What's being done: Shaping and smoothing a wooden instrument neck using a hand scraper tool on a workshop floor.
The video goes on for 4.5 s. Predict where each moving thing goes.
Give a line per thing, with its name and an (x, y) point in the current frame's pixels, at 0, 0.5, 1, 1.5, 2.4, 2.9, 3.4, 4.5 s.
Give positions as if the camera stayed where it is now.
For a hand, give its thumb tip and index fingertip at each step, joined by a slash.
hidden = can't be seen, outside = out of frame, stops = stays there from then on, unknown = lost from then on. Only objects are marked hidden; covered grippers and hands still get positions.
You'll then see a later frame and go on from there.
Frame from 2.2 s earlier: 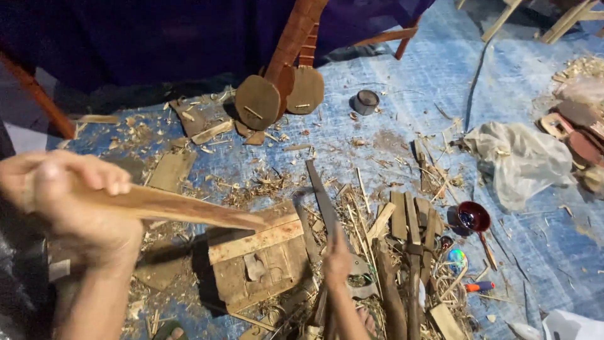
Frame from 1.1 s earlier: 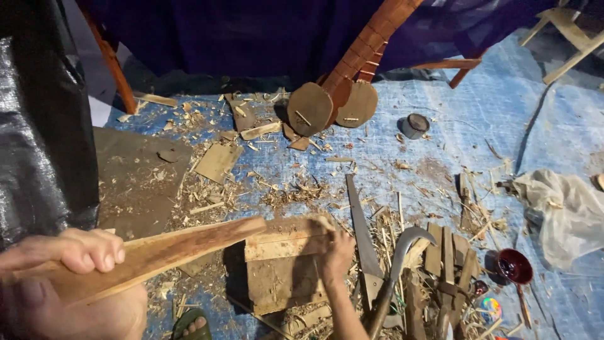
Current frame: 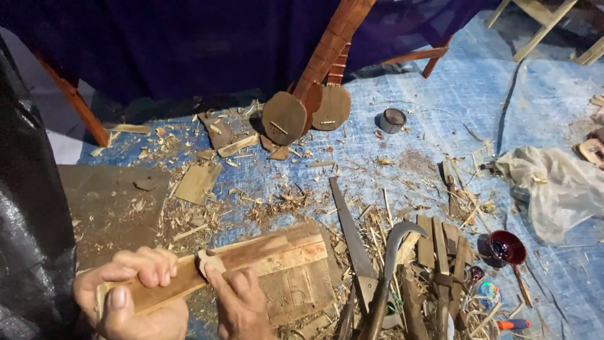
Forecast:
pale wooden instrument neck with fret grooves: (193, 272) (202, 264) (241, 251) (235, 272) (222, 290) (212, 286) (204, 282) (214, 280)
small brown sandpaper scraper: (210, 263) (236, 249) (258, 227) (259, 242) (255, 257) (235, 265) (288, 259) (220, 261)
left hand: (125, 291)/(121, 278) (135, 279)/(135, 266) (207, 249)/(219, 224) (206, 268)/(209, 255) (119, 291)/(149, 293) (117, 284)/(145, 288) (88, 270)/(130, 276) (138, 277)/(169, 288)
right hand: (220, 268)/(213, 258) (249, 260)/(243, 238) (263, 244)/(257, 233) (258, 263)/(261, 241) (247, 275)/(250, 276) (253, 278)/(240, 261) (287, 276)/(285, 252) (223, 271)/(226, 250)

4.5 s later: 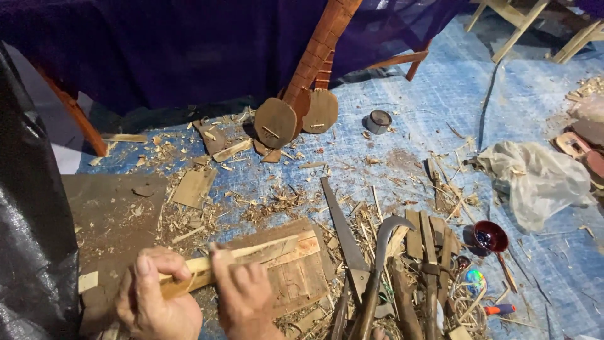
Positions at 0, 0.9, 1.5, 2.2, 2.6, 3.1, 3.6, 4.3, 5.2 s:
pale wooden instrument neck with fret grooves: (212, 267) (189, 261) (211, 252) (214, 271) (212, 271) (201, 265) (208, 255) (201, 251) (202, 259)
small brown sandpaper scraper: (217, 251) (284, 242) (307, 238) (239, 261) (240, 259) (285, 260) (248, 245) (213, 247) (296, 251)
left hand: (142, 265)/(170, 275) (77, 252)/(108, 263) (88, 243)/(130, 250) (116, 253)/(154, 281) (123, 251)/(154, 285) (78, 255)/(141, 268) (123, 250)/(148, 267) (123, 248)/(148, 264) (110, 254)/(133, 267)
right hand: (221, 261)/(223, 241) (285, 265)/(277, 237) (295, 264)/(298, 236) (256, 270)/(241, 256) (247, 271)/(238, 257) (287, 274)/(278, 257) (257, 252)/(246, 237) (232, 259)/(223, 250) (292, 262)/(287, 243)

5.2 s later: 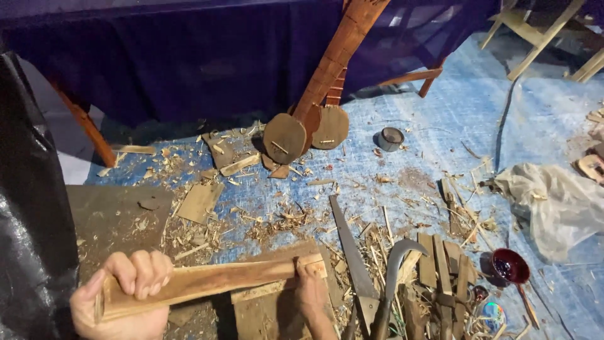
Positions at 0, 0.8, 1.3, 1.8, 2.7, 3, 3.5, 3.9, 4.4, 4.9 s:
pale wooden instrument neck with fret grooves: (198, 281) (218, 249) (304, 261) (294, 301) (234, 293) (233, 277) (221, 275) (218, 275) (219, 272) (229, 277)
small brown sandpaper scraper: (300, 264) (270, 271) (309, 240) (317, 245) (302, 265) (282, 260) (260, 257) (266, 262) (279, 251) (274, 253)
left hand: (101, 276)/(125, 291) (160, 211)/(175, 228) (210, 214)/(214, 200) outside/(212, 280) (201, 278)/(210, 274) (202, 259)/(205, 258) (186, 254)/(190, 254) (184, 254)/(187, 254) (179, 256)/(195, 232) (197, 271)/(218, 263)
right hand: (295, 276)/(291, 255) (278, 287)/(275, 285) (309, 260)/(302, 254) (319, 255)/(309, 247) (303, 274)/(297, 271) (282, 279)/(279, 260) (268, 274)/(267, 264) (270, 278)/(263, 262) (280, 270)/(271, 251) (279, 271)/(273, 248)

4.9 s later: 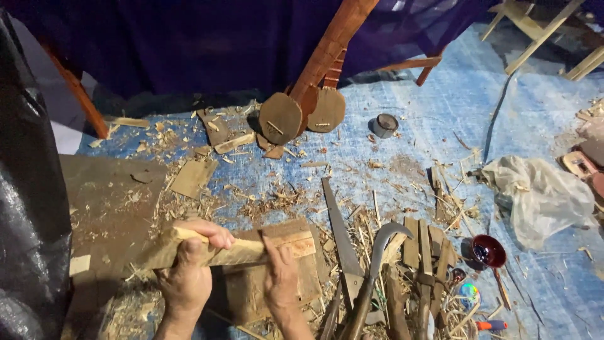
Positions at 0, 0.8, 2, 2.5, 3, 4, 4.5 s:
pale wooden instrument neck with fret grooves: (222, 251) (162, 284) outside (218, 234) (246, 250) (256, 230) (248, 194)
wooden instrument neck with reddish face: hidden hidden hidden outside outside (33, 179) (194, 232)
small brown sandpaper scraper: (265, 239) (278, 301) (257, 239) (288, 261) (301, 275) (301, 264) (292, 241)
left hand: (191, 243)/(211, 239) (91, 267)/(137, 265) outside outside outside (40, 166)/(61, 152) (200, 198)/(203, 196)
right hand: (269, 256)/(264, 233) (286, 291)/(280, 289) (271, 253)/(273, 241) (295, 268)/(296, 270) (307, 281)/(309, 283) (305, 270)/(300, 270) (298, 252)/(289, 254)

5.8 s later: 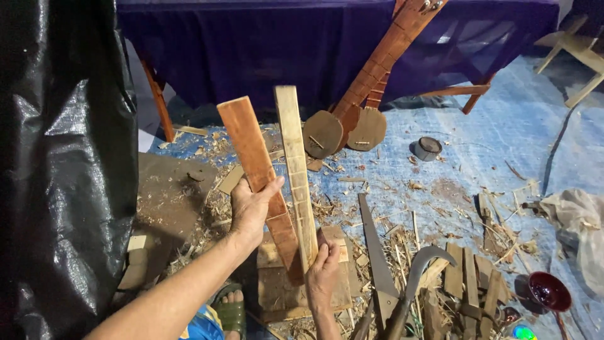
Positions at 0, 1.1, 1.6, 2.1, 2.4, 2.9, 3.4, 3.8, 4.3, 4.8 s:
pale wooden instrument neck with fret grooves: (297, 179) (310, 243) (322, 249) stops
wooden instrument neck with reddish face: (264, 187) (244, 207) (250, 215) (247, 217) (246, 215) (235, 220) (240, 220) (238, 219) stops
small brown sandpaper scraper: (323, 240) (344, 268) (314, 245) (271, 222) (275, 222) (295, 250) (276, 236) (279, 235) (300, 254) (271, 236)
left hand: (279, 181)/(270, 176) (167, 152)/(215, 146) (198, 164)/(226, 155) (202, 174)/(229, 167) (194, 178)/(218, 175) (178, 179)/(199, 177) (185, 182)/(210, 179) (174, 182)/(200, 176) (180, 180)/(202, 174) (180, 177)/(201, 173)
right hand: (323, 246)/(318, 245) (350, 276)/(353, 281) (311, 245)/(310, 245) (264, 238)/(265, 224) (271, 251)/(272, 230) (287, 262)/(289, 249) (273, 256)/(273, 243) (276, 252)/(277, 239) (292, 260)/(292, 248) (265, 252)/(264, 241)

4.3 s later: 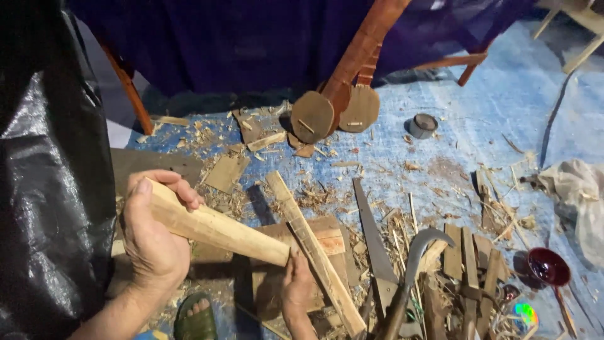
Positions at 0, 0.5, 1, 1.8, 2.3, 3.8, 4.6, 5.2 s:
wooden instrument neck with reddish face: (219, 229) (215, 230) (218, 225) (230, 231) (226, 225) (219, 241) (226, 227) (226, 245)
small brown sandpaper scraper: (293, 251) (262, 236) (283, 222) (245, 223) (277, 233) (259, 232) (291, 237) (292, 231)
left hand: (146, 190)/(173, 180) (145, 187)/(171, 180) (144, 184)/(178, 175) (190, 204)/(223, 194) (163, 194)/(199, 182) (147, 195)/(152, 213) (161, 179)/(189, 173) (136, 163)/(154, 212)
right hand: (286, 257)/(285, 245) (256, 254)/(253, 242) (280, 240)/(276, 226) (246, 250)/(244, 226) (276, 261)/(276, 235) (261, 249)/(255, 228) (291, 248)/(289, 243) (292, 243)/(290, 230)

